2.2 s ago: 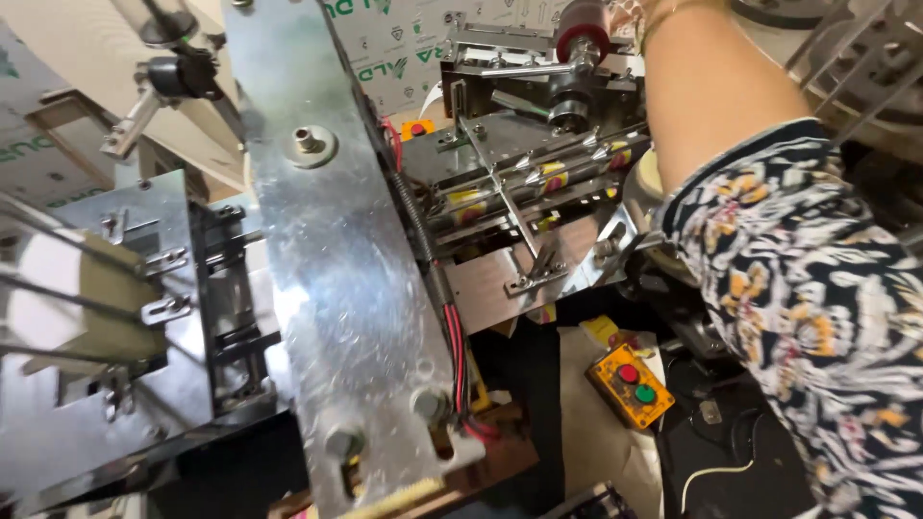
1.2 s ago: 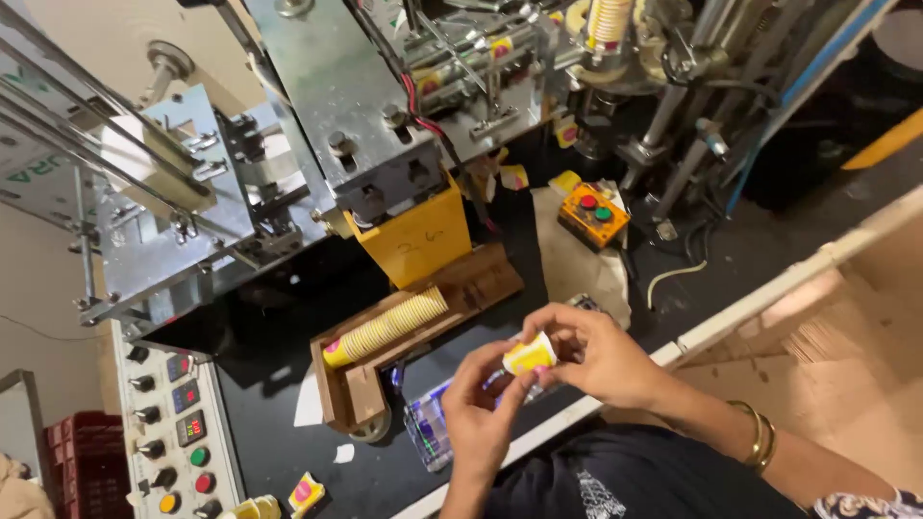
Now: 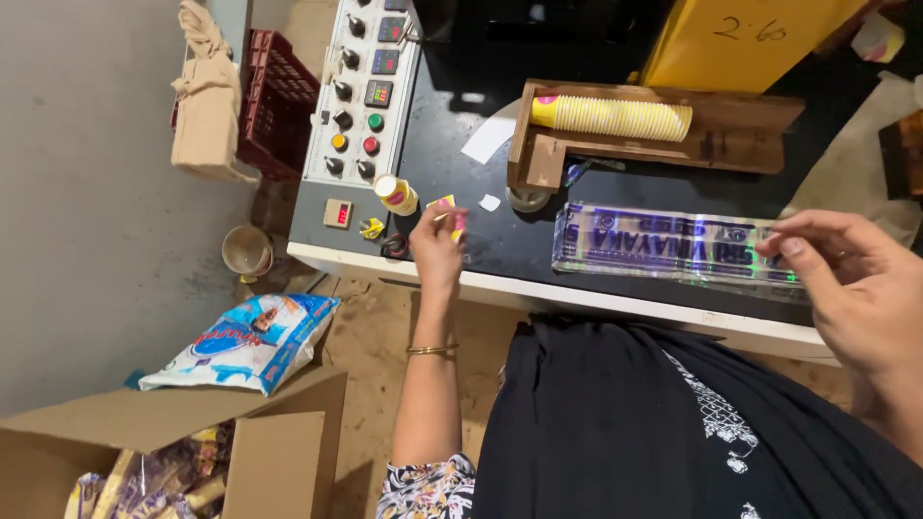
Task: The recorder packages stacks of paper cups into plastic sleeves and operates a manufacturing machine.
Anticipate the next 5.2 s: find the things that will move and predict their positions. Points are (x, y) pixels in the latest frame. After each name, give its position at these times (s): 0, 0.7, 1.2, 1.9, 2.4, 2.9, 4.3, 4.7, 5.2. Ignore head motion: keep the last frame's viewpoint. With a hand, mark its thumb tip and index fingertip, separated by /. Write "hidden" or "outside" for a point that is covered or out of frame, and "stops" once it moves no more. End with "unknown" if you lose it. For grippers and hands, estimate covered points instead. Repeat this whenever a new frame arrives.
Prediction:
single yellow paper cup: (453, 223) (484, 210) (486, 203) (469, 212) (457, 219) stops
left hand: (457, 213)/(467, 209) (501, 234)/(496, 204) (503, 205)/(490, 191) (489, 127)/(488, 102) (483, 129)/(484, 116) (507, 110)/(505, 93) (902, 178)/outside (769, 193)/(799, 148) (652, 193)/(670, 156)
right hand: (791, 241)/(786, 229) (775, 277)/(770, 259) (766, 289)/(765, 272) (806, 328)/(806, 305) (828, 354)/(833, 331) (827, 349)/(830, 326) (920, 277)/(914, 249) (841, 264)/(836, 238) (707, 242)/(708, 208)

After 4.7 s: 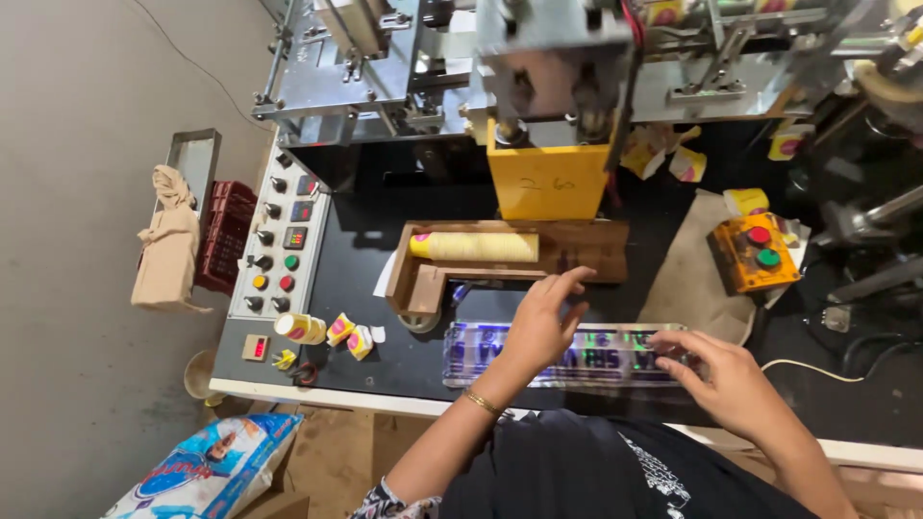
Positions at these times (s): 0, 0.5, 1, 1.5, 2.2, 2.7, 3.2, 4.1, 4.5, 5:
long stack of yellow paper cups: (475, 247) (475, 247) (475, 247) (475, 247) (475, 247) (475, 247) (475, 247) (492, 233) (492, 237) (484, 240)
medium stack of yellow paper cups: outside outside outside outside outside outside (566, 246) hidden hidden hidden
short stack of yellow paper cups: hidden hidden hidden hidden hidden hidden hidden (566, 241) (568, 247) (589, 302)
left hand: (582, 309)/(590, 273) (491, 315)/(497, 285) (552, 329)/(569, 288) (836, 149)/(818, 25) outside (851, 207)/outside (567, 252)/(583, 227) (551, 260)/(551, 222) (552, 258)/(553, 224) (490, 315)/(496, 304)
right hand: (662, 366)/(658, 341) (532, 360)/(532, 327) (559, 390)/(571, 355) (620, 422)/(628, 390) (790, 477)/(794, 447) (750, 450)/(751, 422) (632, 303)/(638, 289) (572, 255)/(581, 248) (566, 257)/(578, 250) (600, 312)/(607, 307)

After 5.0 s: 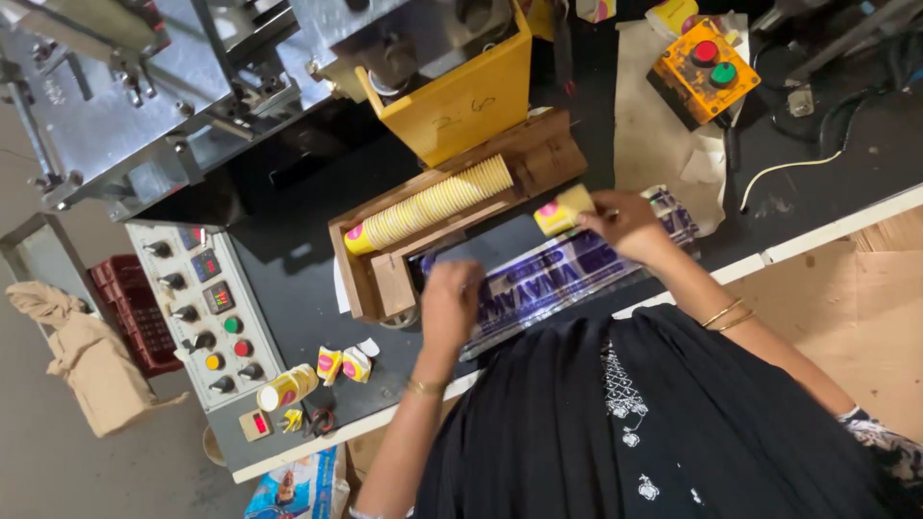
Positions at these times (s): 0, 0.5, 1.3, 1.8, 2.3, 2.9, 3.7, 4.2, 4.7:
short stack of yellow paper cups: (564, 211) (504, 225) stops
clear plastic sleeve with purple print: hidden (568, 266) (517, 271) (495, 252) (519, 281) (532, 311) (605, 330) (699, 376) (747, 402)
left hand: (475, 280)/(475, 265) (484, 309)/(489, 307) (416, 319)/(416, 310) (333, 303)/(348, 309) (364, 295)/(369, 287) (376, 287)/(378, 286) (532, 296)/(529, 281) (725, 384)/(730, 384) (798, 398)/(818, 373)
right hand: (580, 215)/(583, 205) (545, 303)/(536, 282) (614, 225)/(604, 217) (658, 197)/(650, 189) (694, 230)/(678, 247) (714, 301)/(705, 300) (736, 306)/(736, 312) (722, 339)/(728, 347) (780, 360)/(786, 353)

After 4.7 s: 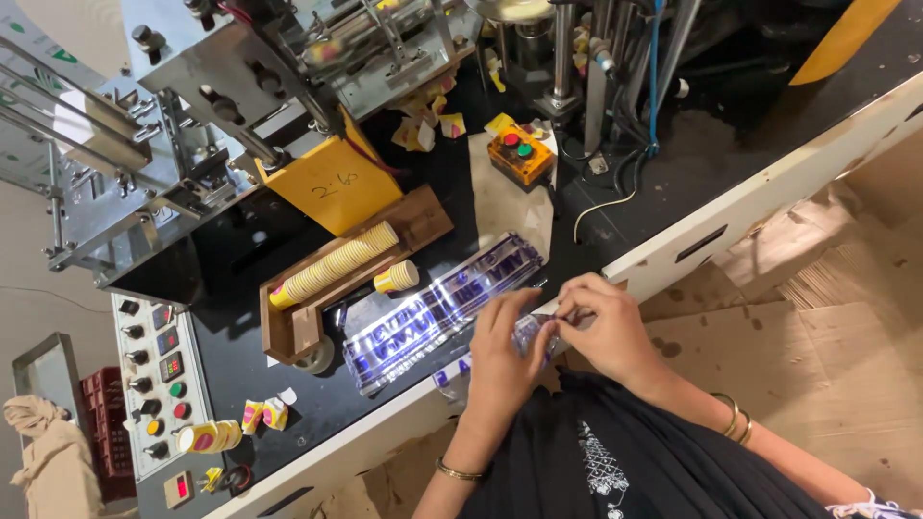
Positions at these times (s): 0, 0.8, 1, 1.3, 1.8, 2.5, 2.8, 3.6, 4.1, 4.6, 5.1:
long stack of yellow paper cups: (333, 265) (333, 265) (333, 265) (333, 265) (333, 265) (333, 265) (333, 265) (341, 255) (310, 247) (358, 376) (395, 384)
clear plastic sleeve with purple print: (522, 343) (538, 337) (518, 331) (500, 327) (474, 354) (465, 320) (505, 293) (453, 281) (406, 293) (420, 350) (430, 230)
left hand: (540, 323)/(530, 291) (517, 312)/(506, 321) (502, 312)/(494, 315) (493, 336)/(476, 301) (458, 342)/(449, 325) (415, 327)/(411, 337) (479, 368)/(471, 356) (285, 293)/(280, 278) (263, 284)/(257, 253) (331, 257)/(356, 228) (376, 255)/(397, 219)
right hand: (556, 315)/(561, 310) (560, 334)/(553, 334) (540, 330)/(539, 330) (502, 322)/(495, 290) (472, 329)/(470, 318) (491, 358)/(470, 359) (522, 276)/(521, 274) (392, 246)/(395, 248) (403, 258)/(396, 268) (447, 303)/(437, 307) (398, 187)/(413, 185)

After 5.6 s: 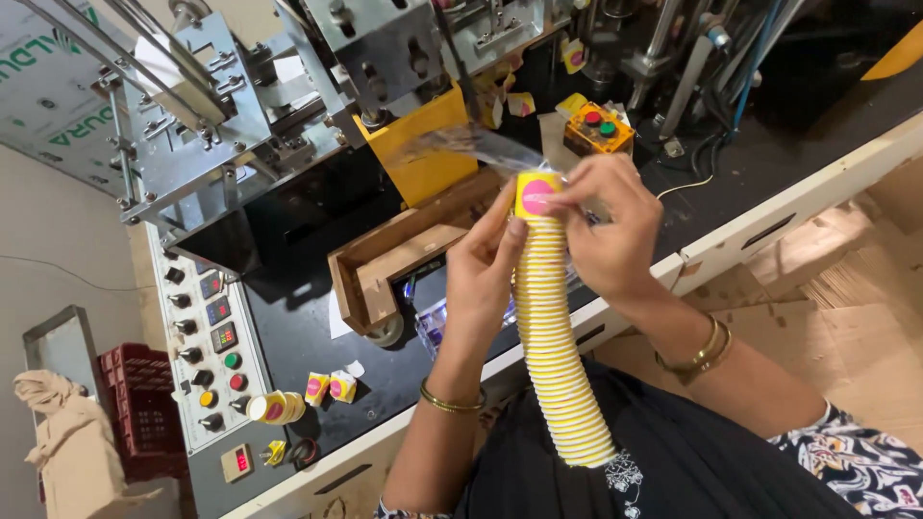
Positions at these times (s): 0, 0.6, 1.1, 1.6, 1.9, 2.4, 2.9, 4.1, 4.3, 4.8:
long stack of yellow paper cups: (548, 329) (583, 292) (656, 289) (707, 249) (660, 271) (604, 310) (639, 302) (619, 309) (630, 315) (611, 380)
clear plastic sleeve with purple print: (483, 151) (573, 253) (635, 312) (675, 283) (637, 296) (588, 328) (619, 318) (606, 317) (613, 320) (604, 377)
left hand: (520, 223)/(515, 186) (549, 352)/(543, 358) (621, 279)/(605, 282) (657, 238)/(643, 238) (601, 271)/(617, 238) (550, 306)/(553, 337) (605, 322)/(609, 322) (595, 308)/(596, 303) (602, 307)/(602, 302) (623, 385)/(587, 338)
right hand: (543, 202)/(563, 198) (622, 340)/(637, 348) (649, 293)/(668, 291) (687, 243)/(707, 244) (683, 262)/(698, 260) (667, 319)/(649, 315) (623, 306)/(620, 299) (614, 327)/(622, 301) (624, 324)/(631, 318) (621, 358)/(613, 360)

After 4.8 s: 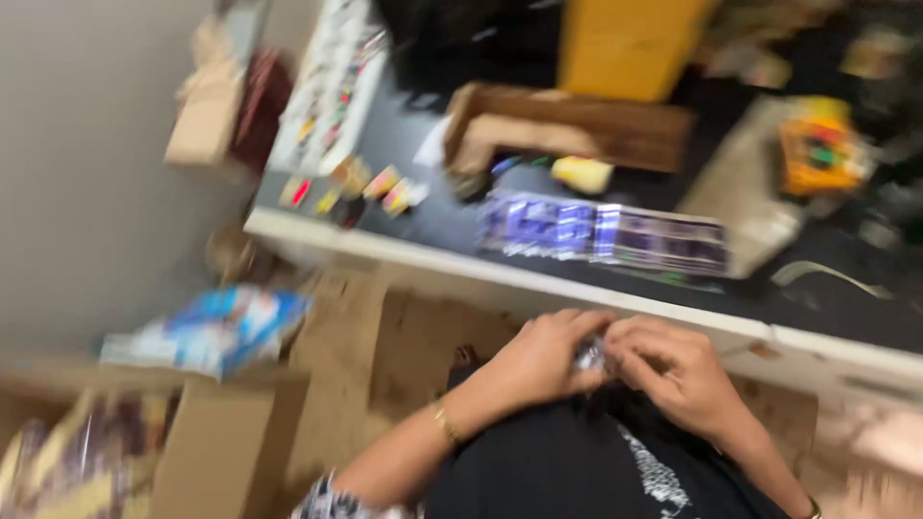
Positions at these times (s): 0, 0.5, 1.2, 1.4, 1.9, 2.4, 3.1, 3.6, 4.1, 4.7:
long stack of yellow paper cups: (591, 356) (78, 511) (78, 511) hidden hidden hidden hidden hidden hidden hidden
short stack of yellow paper cups: (581, 174) (581, 174) (581, 174) (581, 174) (537, 127) (470, 104) (474, 112) stops
clear plastic sleeve with purple print: (591, 356) (78, 511) (78, 511) hidden hidden hidden hidden hidden hidden hidden
medium stack of yellow paper cups: hidden hidden hidden hidden outside hidden hidden outside (729, 42) (533, 135)
left hand: (600, 375)/(606, 316) (232, 420)/(236, 421) (338, 289)/(337, 276) (498, 236)/(525, 216) (534, 150)/(558, 129) (515, 125)/(521, 84) unknown
right hand: (620, 357)/(612, 353) (607, 254)/(603, 259) (504, 320)/(509, 302) (550, 322)/(554, 299) (723, 283)/(724, 260) (654, 256)/(660, 232) (665, 344)/(671, 322) (736, 348)/(746, 324) (731, 343)/(733, 323) (694, 316)/(689, 289)

